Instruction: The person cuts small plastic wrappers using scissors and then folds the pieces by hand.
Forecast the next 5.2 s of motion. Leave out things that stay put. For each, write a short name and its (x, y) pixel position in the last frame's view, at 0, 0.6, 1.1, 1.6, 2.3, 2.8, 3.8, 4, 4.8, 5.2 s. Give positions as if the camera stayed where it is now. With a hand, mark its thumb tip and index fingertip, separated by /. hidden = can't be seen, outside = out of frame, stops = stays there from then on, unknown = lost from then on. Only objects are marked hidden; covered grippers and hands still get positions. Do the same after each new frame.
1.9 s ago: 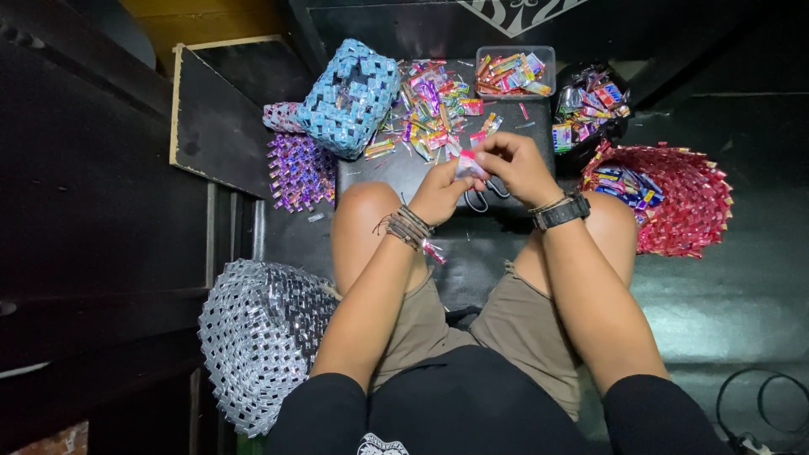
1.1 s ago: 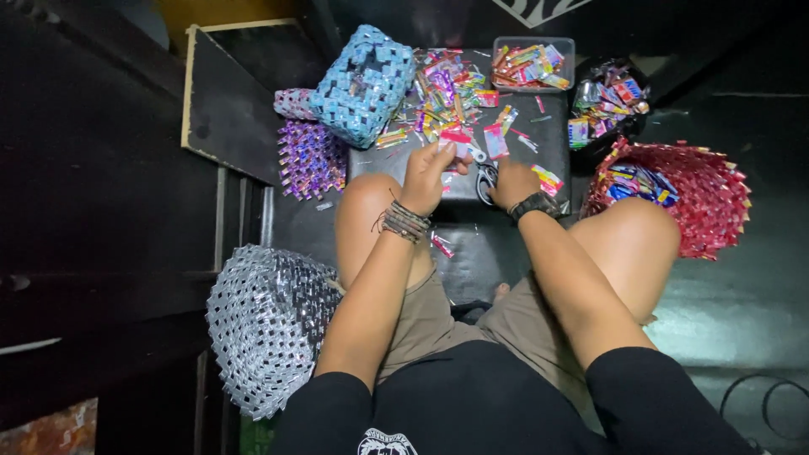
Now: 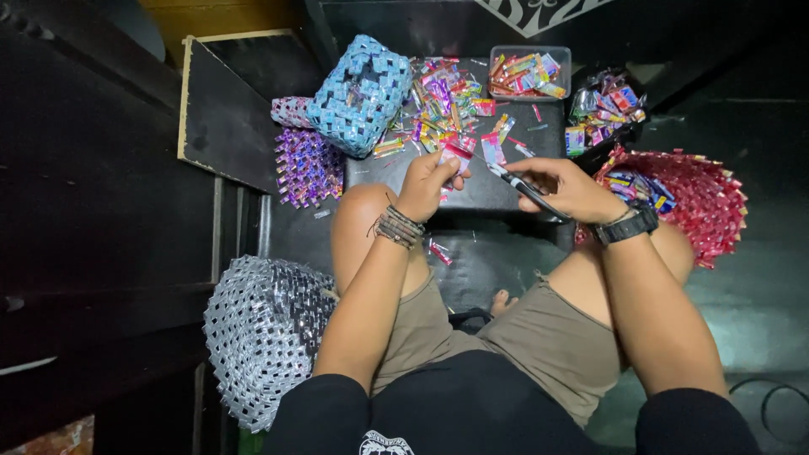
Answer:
black-handled scissors: (518, 185) (515, 186) (515, 186) (516, 188) (502, 158) (493, 176) (500, 193) stops
small pink and silver plastic wrapper: (455, 158) (458, 162) (461, 163) (460, 165) (454, 152) (450, 151) (457, 144) (458, 143) (490, 155) (470, 126)
left hand: (458, 159)/(467, 174) (462, 162)/(470, 176) (463, 164)/(470, 179) (464, 166)/(471, 182) (459, 157)/(471, 163) (467, 167)/(467, 142) (486, 168)/(470, 127) (491, 169)/(471, 128) (483, 166)/(479, 165) (468, 149)/(461, 150)
right hand: (519, 208)/(508, 171) (520, 213)/(505, 175) (517, 212)/(503, 176) (519, 214)/(506, 180) (502, 180)/(508, 154) (497, 196)/(503, 167) (473, 150)/(474, 135) (465, 157)/(464, 147) (500, 140)/(495, 128) (477, 146)/(474, 144)

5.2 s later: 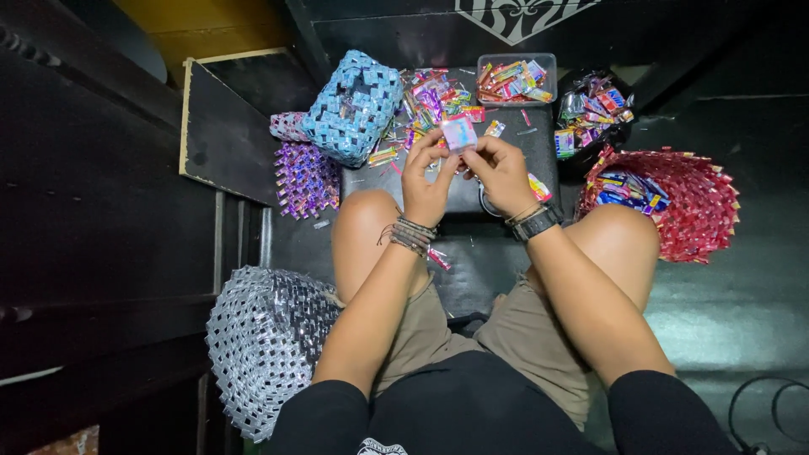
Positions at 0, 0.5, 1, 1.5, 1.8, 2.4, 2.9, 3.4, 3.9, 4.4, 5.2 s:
black-handled scissors: (487, 198) (487, 198) (480, 181) (478, 177) (504, 160) (499, 189) (496, 189) (504, 189) (504, 190) (499, 190) (511, 173)
small pink and silver plastic wrapper: (459, 134) (440, 149) (420, 147) (435, 151) (436, 157) (445, 170) (446, 173) (443, 167) (443, 168) (446, 170) (446, 163)
left hand: (457, 156)/(451, 158) (446, 149)/(449, 147) (425, 155)/(428, 143) (436, 162)/(440, 149) (438, 166)/(443, 157) (444, 177)/(450, 175) stops
right hand: (467, 153)/(464, 151) (454, 180)/(447, 174) (488, 189)/(500, 177) (489, 194)/(494, 172) (498, 171)/(499, 147) (501, 213)/(490, 173) (500, 211)/(492, 174) (512, 210)/(499, 176) (509, 211)/(498, 175) (505, 210)/(495, 175) (512, 186)/(507, 159)

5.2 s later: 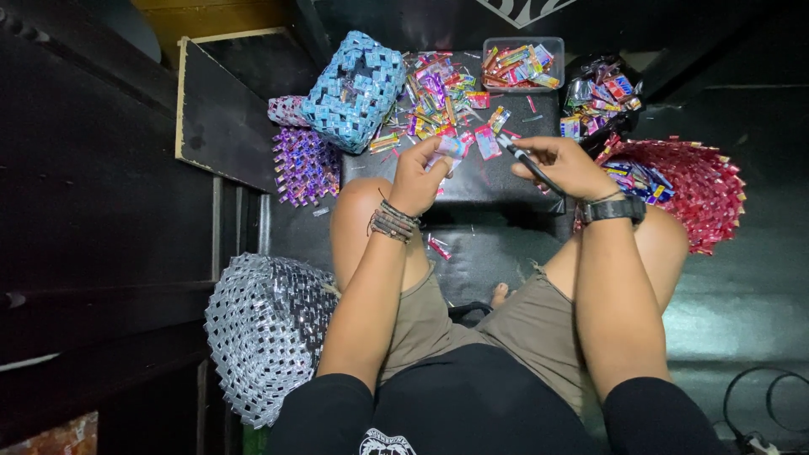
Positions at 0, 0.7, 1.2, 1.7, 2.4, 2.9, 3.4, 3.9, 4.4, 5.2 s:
black-handled scissors: (523, 157) (483, 170) (486, 168) (491, 192) stops
small pink and silver plastic wrapper: (450, 149) (444, 134) (446, 135) (441, 126) (461, 125) (471, 139) (454, 144) (431, 143) (420, 145) (427, 117)
left hand: (449, 163)/(458, 159) (441, 144)/(451, 143) (444, 145)/(454, 137) (450, 143)/(446, 122) (485, 166)/(472, 130) (458, 143)/(447, 126) (445, 145)/(450, 137) (414, 140)/(429, 138) (413, 148)/(413, 133) (424, 108)/(411, 92)
right hand: (517, 174)/(513, 145) (492, 189)/(499, 167) (497, 191)/(502, 161) (484, 159)/(491, 146) (474, 132)/(475, 125) (476, 149)/(475, 157) (457, 165)/(470, 168) (438, 150)/(446, 155) (429, 153)/(437, 148) (441, 146)/(431, 136)

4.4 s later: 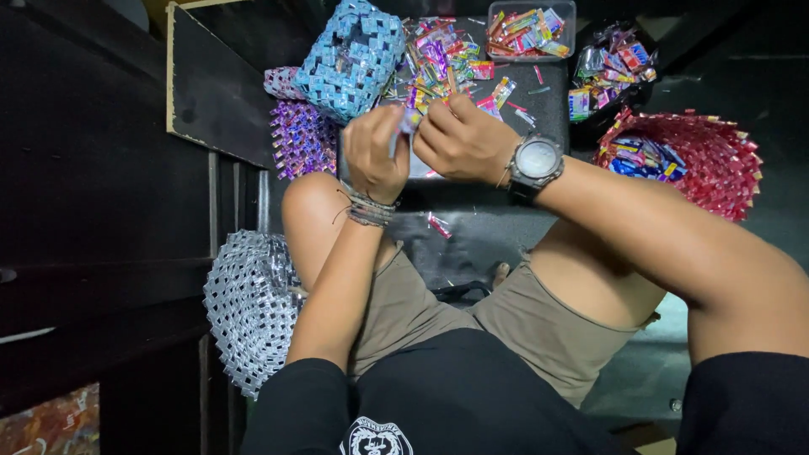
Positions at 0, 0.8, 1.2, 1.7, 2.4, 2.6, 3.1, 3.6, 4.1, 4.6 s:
small pink and silver plastic wrapper: (410, 121) (417, 90) (416, 55) (431, 49) (444, 68) (452, 88) (437, 84) (438, 63) (443, 45) (446, 61)
left hand: (402, 125)/(401, 108) (415, 80)/(401, 63) (402, 70)/(403, 55) (421, 63)/(427, 61) (429, 71)/(438, 70) (430, 73)/(442, 89) (425, 78)/(433, 100) (401, 46)/(417, 63) (448, 78)/(433, 71) (447, 85)/(440, 91)
right hand: (418, 130)/(428, 125) (434, 122)/(423, 112) (414, 69)/(418, 42) (446, 57)/(437, 42) (459, 52)/(454, 65) (465, 64)/(448, 74) (440, 85)/(441, 91) (457, 76)/(460, 83) (451, 60)/(457, 70) (457, 77)/(465, 85)

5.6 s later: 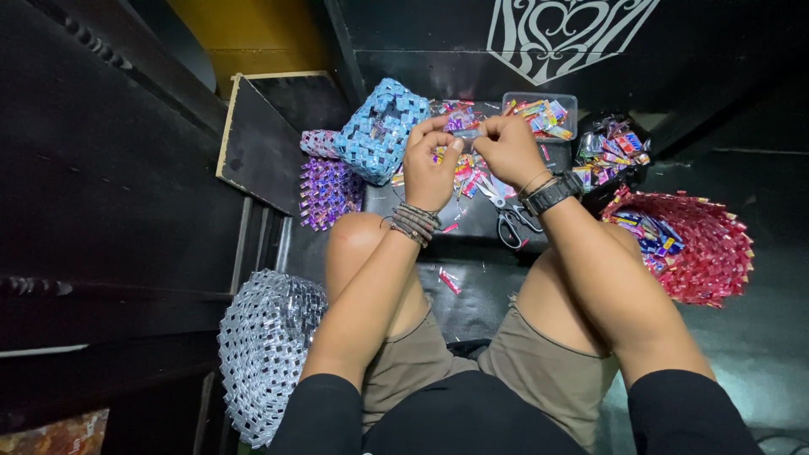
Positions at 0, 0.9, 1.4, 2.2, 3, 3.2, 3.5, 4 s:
small pink and silver plastic wrapper: (465, 135) (462, 132) (467, 126) (456, 127) (459, 131) (463, 135) (460, 160) (461, 164)
left hand: (458, 141)/(456, 147) (450, 131)/(452, 140) (463, 140)/(459, 149) (444, 130)/(449, 139) (453, 130)/(453, 139) (446, 128)/(446, 137) (462, 152)/(463, 149) (454, 153)/(452, 158)
right hand: (479, 141)/(478, 148) (468, 141)/(468, 140) (475, 133)/(479, 144) (466, 148)/(466, 147) (476, 137)/(471, 135) (474, 137)/(473, 139) (466, 165)/(463, 163) (473, 170)/(477, 172)

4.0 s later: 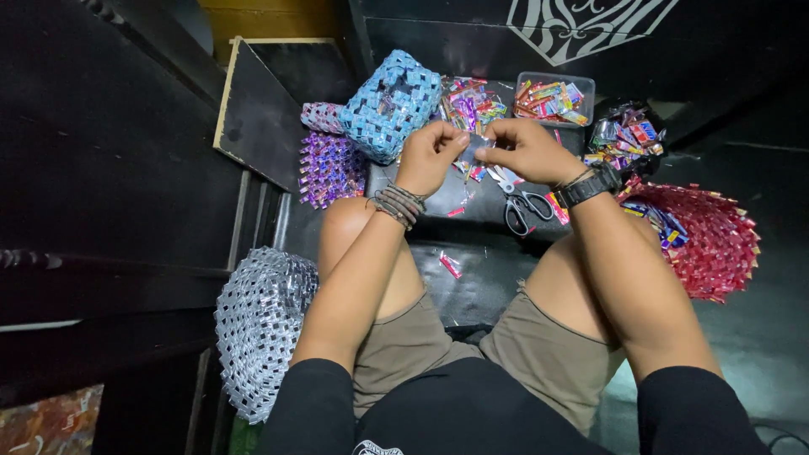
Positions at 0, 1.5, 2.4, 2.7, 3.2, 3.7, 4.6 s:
left hand: (466, 135)/(464, 141) (456, 129)/(465, 121) (457, 132)/(461, 124) (454, 125)/(466, 119) (464, 138)/(464, 129) (463, 139)/(466, 131) (470, 143)/(469, 137)
right hand: (486, 155)/(490, 157) (478, 138)/(479, 125) (494, 128)/(483, 115) (493, 137)/(480, 127) (499, 132)/(478, 120) (484, 132)/(484, 134) (477, 144)/(483, 142)

